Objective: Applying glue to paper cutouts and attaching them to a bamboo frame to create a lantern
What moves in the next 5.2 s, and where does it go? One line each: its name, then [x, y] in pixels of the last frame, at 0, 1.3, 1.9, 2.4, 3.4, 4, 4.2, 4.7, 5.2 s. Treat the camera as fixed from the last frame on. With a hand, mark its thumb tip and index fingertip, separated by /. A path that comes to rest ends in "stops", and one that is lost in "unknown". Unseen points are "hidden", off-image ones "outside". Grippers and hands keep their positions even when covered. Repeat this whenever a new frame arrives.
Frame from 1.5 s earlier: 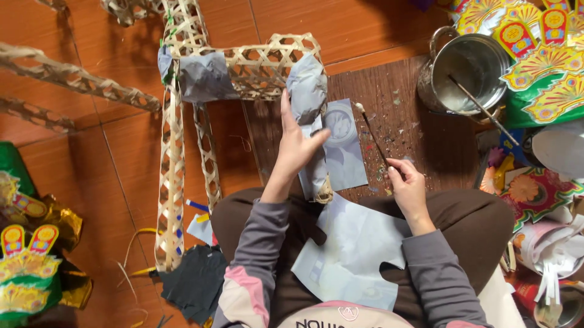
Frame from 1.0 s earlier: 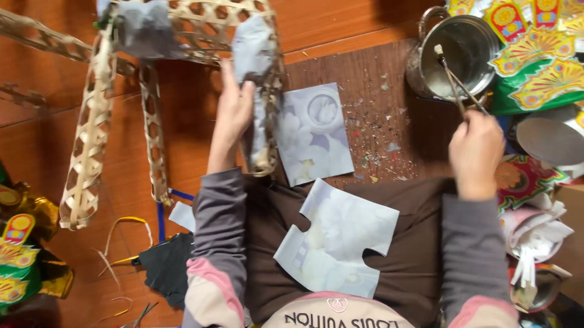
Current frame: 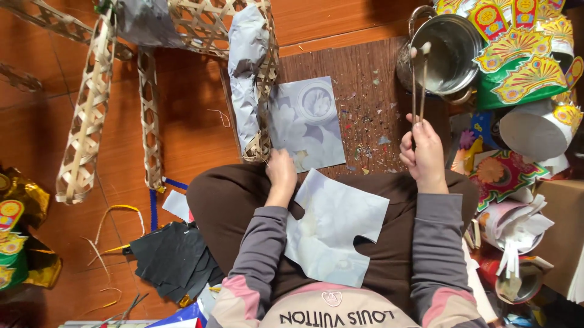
pair of glue brushes: [419, 84] [316, 99] [315, 174] [354, 138] [324, 117] [390, 141] [378, 141] [425, 87] [357, 147]
grey printed paper sheet: [308, 123] [302, 110] [311, 108] [319, 108] [323, 112] [321, 109] [316, 105] stops
left hand: [292, 160]/[284, 156] [294, 138]/[296, 139] [300, 137]/[305, 138] [302, 143]/[304, 143] [305, 144]/[308, 143] [301, 141]/[302, 148] [300, 141]/[305, 143] [300, 140]/[301, 149] [300, 140]/[304, 141]
right hand: [417, 123]/[408, 115] [353, 141]/[337, 111] [341, 215]/[331, 191] [368, 181]/[364, 156] [340, 152]/[338, 139] [396, 151]/[406, 152] [407, 158]/[402, 156] [435, 113]/[436, 102] [382, 188]/[372, 164]

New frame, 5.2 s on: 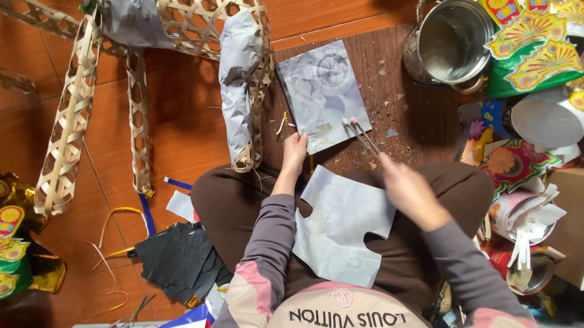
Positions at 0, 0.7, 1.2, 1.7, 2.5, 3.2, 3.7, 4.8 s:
woven bamboo horse frame: [178, 26] [178, 26] [178, 26] [178, 26] [178, 26] [178, 26] [183, 8] outside
pair of glue brushes: [365, 139] [442, 56] [455, 85] stops
grey printed paper sheet: [324, 96] [326, 92] [326, 90] [327, 89] [331, 86] [413, 131] [412, 197] [265, 102]
grey printed paper sheet: hidden hidden hidden hidden [319, 135] [333, 80] stops
left hand: [303, 134]/[307, 135] [315, 127]/[296, 124] [318, 125]/[302, 128] [313, 124]/[308, 127] [301, 135]/[307, 126] [302, 174]/[306, 164] [38, 156]/[60, 147] [233, 72]/[225, 69]
right hand: [391, 180]/[381, 157] [435, 90]/[435, 79] [337, 142]/[332, 126] [326, 142]/[326, 139] [346, 122]/[350, 121] [481, 123]/[489, 126] [463, 149]/[478, 145] [204, 26]/[200, 20]

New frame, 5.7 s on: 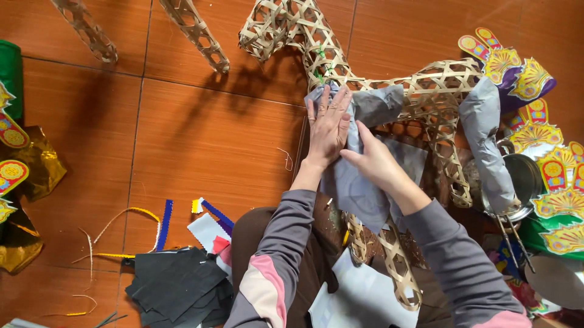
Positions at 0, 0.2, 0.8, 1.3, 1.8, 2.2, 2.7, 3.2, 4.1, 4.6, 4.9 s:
woven bamboo horse frame: [404, 96] [414, 103] [418, 98] [438, 97] [453, 98] [450, 96] [445, 109] [449, 147] hidden outside [470, 106]
grey printed paper sheet: [356, 178] [361, 182] [365, 172] [367, 160] [367, 160] [366, 160] [363, 160] [359, 144] [504, 229] [463, 180] [463, 180]
grey printed paper sheet: [408, 162] [408, 162] [408, 162] [408, 162] [408, 162] [408, 162] [408, 162] [408, 162] [408, 162] [408, 162] [394, 187]
left hand: [348, 115]/[352, 92] [341, 115]/[341, 92] [360, 127]/[336, 104] [361, 125]/[332, 102] [363, 124]/[335, 102] [362, 125]/[336, 104] [357, 124]/[328, 119] [363, 162]/[381, 158] outside/[418, 270] [390, 193]/[378, 160] [361, 141]/[357, 138]
right hand: [340, 152]/[355, 120] [336, 155]/[347, 121] [343, 156]/[357, 118] [421, 177]/[406, 169] [415, 147]/[387, 147] [395, 141]/[387, 142] [376, 145]/[366, 128] [345, 189]/[355, 177] [518, 174]/[557, 169] [388, 142]/[405, 121] [369, 194]/[385, 175]

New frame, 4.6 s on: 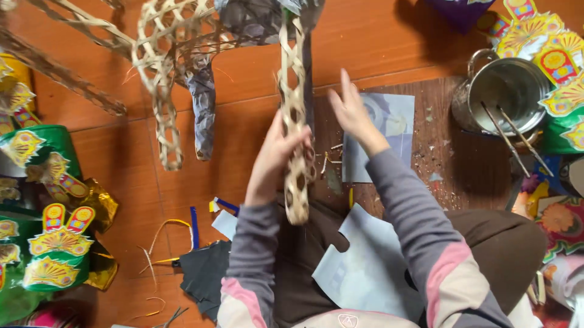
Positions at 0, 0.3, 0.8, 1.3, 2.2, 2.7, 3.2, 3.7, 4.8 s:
woven bamboo horse frame: [224, 23] [250, 34] [243, 38] stops
pair of glue brushes: [514, 138] [514, 138] [514, 138] [497, 116] [344, 144] [395, 186] [401, 142] [515, 121] [388, 144]
grey printed paper sheet: [383, 132] [378, 135] [380, 135] [379, 132] [365, 131] [368, 129] [373, 136] stops
left hand: [312, 130]/[302, 107] [298, 100]/[307, 101] [355, 166]/[337, 165] [345, 165]/[335, 174] [342, 161]/[341, 161] stops
right hand: [332, 93]/[344, 69] [352, 150]/[361, 127] [437, 127]/[445, 118] [517, 147]/[517, 141] [369, 181]/[361, 158] [410, 235]/[409, 208] [399, 185]/[404, 160] [500, 141]/[507, 141] [397, 190]/[396, 164]

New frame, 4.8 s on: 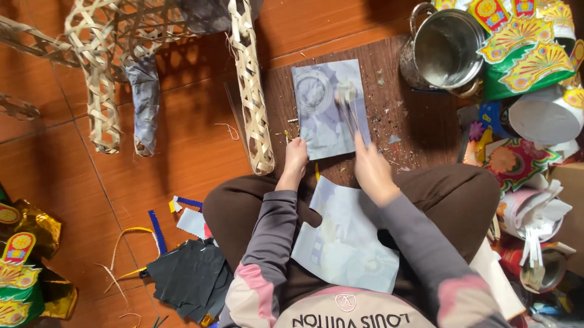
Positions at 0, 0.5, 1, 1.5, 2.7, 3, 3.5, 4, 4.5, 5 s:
woven bamboo horse frame: [169, 16] [169, 16] [169, 16] [169, 16] [169, 16] [169, 16] [169, 16] [165, 10] [189, 42] [206, 41]
pair of glue brushes: [349, 114] [354, 91] [389, 121] [421, 45] [446, 84] stops
grey printed paper sheet: [330, 109] [330, 112] [331, 110] [331, 111] [334, 100] [389, 74] [478, 28] [414, 198] [296, 123] [271, 84]
grey and purple printed paper sheet: hidden hidden hidden hidden [333, 141] [348, 128] [356, 128] [361, 126] stops
left hand: [303, 141]/[307, 139] [302, 142]/[306, 139] [302, 141]/[304, 139] [304, 140]/[305, 140] [316, 145]/[306, 128] [308, 150]/[311, 124] [319, 151]/[310, 144] [240, 90]/[269, 88] [263, 84]/[278, 76] [212, 87]/[227, 86]
right hand: [364, 160]/[359, 135] [363, 131]/[361, 107] [414, 138]/[405, 132] [425, 90]/[424, 78] [361, 117]/[353, 113] [443, 61]/[437, 49] [575, 24]/[555, 14] [466, 162]/[446, 158] [277, 22]/[281, 33] outside/[272, 6]

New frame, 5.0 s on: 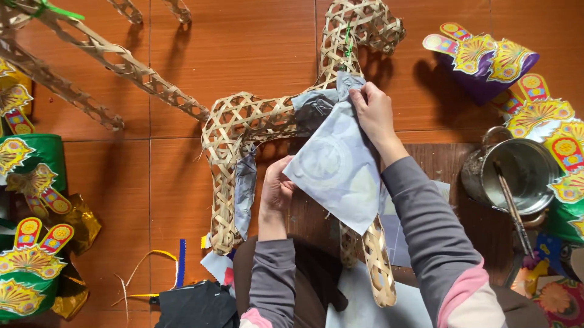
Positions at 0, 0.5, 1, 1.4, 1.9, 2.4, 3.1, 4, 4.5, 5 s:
woven bamboo horse frame: [290, 117] [290, 117] [290, 117] [286, 116] [286, 123] [289, 120] [290, 118] [302, 123] [302, 122] [305, 136]
grey printed paper sheet: [338, 166] [343, 164] [338, 162] [338, 159] [344, 169] [348, 165] [357, 164] [364, 149] [363, 155] [362, 161]
left hand: [284, 156]/[297, 157] [302, 160]/[302, 163] [306, 163]/[305, 166] [307, 164]/[297, 151] [355, 124]/[343, 119] [365, 132]/[344, 108] [367, 136]/[345, 106] [347, 177]/[358, 156] [353, 163]/[366, 161] [354, 166]/[358, 168]
right hand: [351, 89]/[358, 98] [354, 86]/[362, 96] [339, 112]/[354, 95] [331, 129]/[355, 93] [332, 140]/[356, 100] [339, 172]/[358, 130] [376, 179]/[373, 165] [347, 177]/[353, 157] [345, 133]/[364, 126] [373, 146]/[363, 157]

